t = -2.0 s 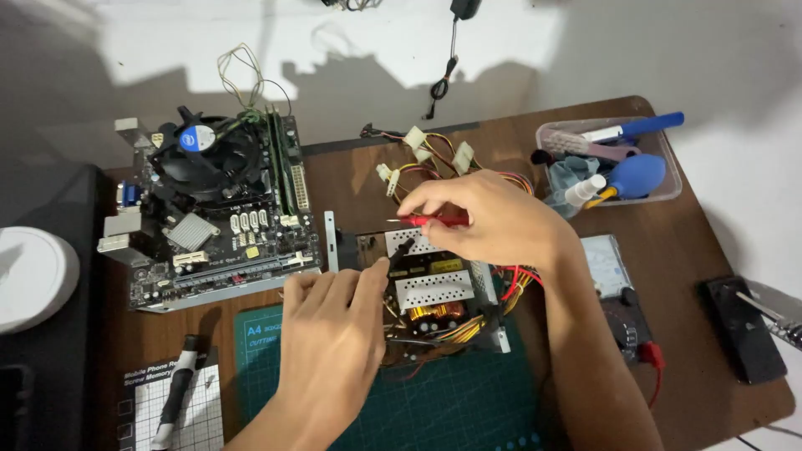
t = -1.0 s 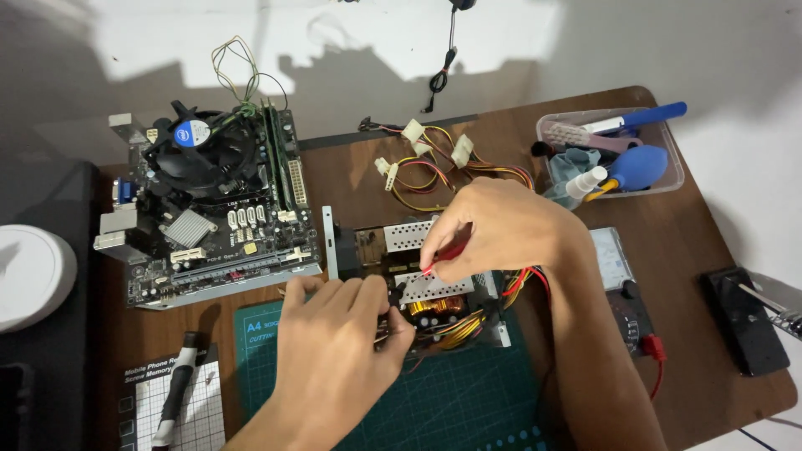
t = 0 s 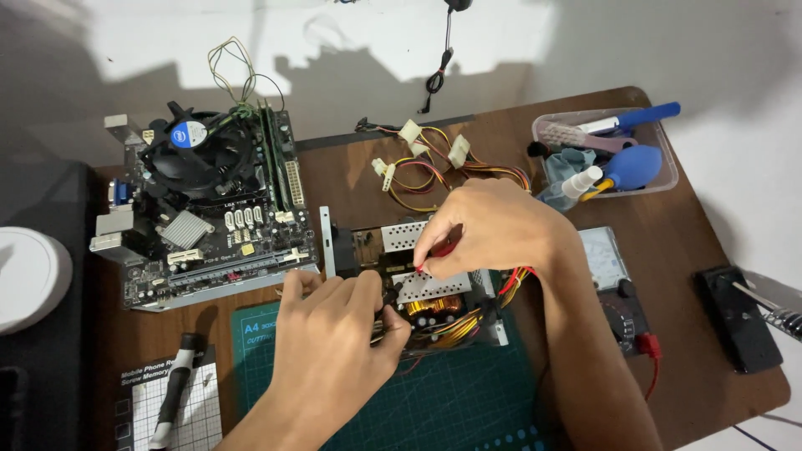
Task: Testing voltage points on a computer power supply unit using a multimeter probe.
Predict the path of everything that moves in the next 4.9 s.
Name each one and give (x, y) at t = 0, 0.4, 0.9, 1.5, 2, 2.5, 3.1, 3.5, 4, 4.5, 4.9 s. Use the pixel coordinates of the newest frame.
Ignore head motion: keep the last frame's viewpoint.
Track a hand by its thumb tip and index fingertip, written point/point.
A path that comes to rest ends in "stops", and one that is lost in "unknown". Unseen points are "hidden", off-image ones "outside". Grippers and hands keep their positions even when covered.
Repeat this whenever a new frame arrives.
red multimeter probe: (442, 247) (444, 246) (434, 220) (418, 210) (428, 211) (428, 214) (432, 226) stops
black multimeter probe: hidden hidden (388, 250) (391, 265) (400, 265) (388, 258) (384, 257) (384, 255) (387, 250) stops
left hand: (383, 304)/(368, 319) (383, 303)/(370, 314) (381, 276)/(384, 262) (390, 290)/(388, 282) (398, 300)/(393, 287) (384, 281)/(380, 277) (375, 277)/(375, 295) (378, 277)/(381, 279) (382, 276)/(388, 259) (380, 275)/(386, 252) (384, 280)/(388, 251)
right hand: (437, 263)/(422, 274) (435, 264)/(422, 271) (416, 229)/(402, 226) (395, 213)/(406, 220) (405, 221)/(396, 215) (411, 223)/(400, 212) (426, 236)/(417, 243) (418, 236)/(414, 244) (419, 231)/(435, 252) (421, 233)/(421, 242) (415, 230)/(411, 232)

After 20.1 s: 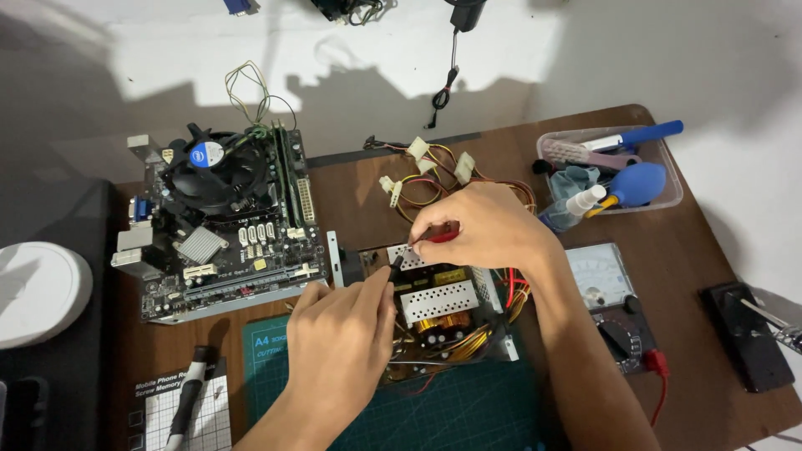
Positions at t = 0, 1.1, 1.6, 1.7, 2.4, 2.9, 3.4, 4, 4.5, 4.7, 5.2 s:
left hand: (387, 292)/(390, 271) (384, 292)/(388, 277) (385, 291)/(386, 287) (388, 292)/(387, 282) (390, 292)/(389, 282) (390, 293)/(390, 283) (389, 293)/(389, 282) (390, 293)/(390, 283) (390, 294)/(389, 283) (390, 294)/(389, 281) (389, 293)/(388, 275)

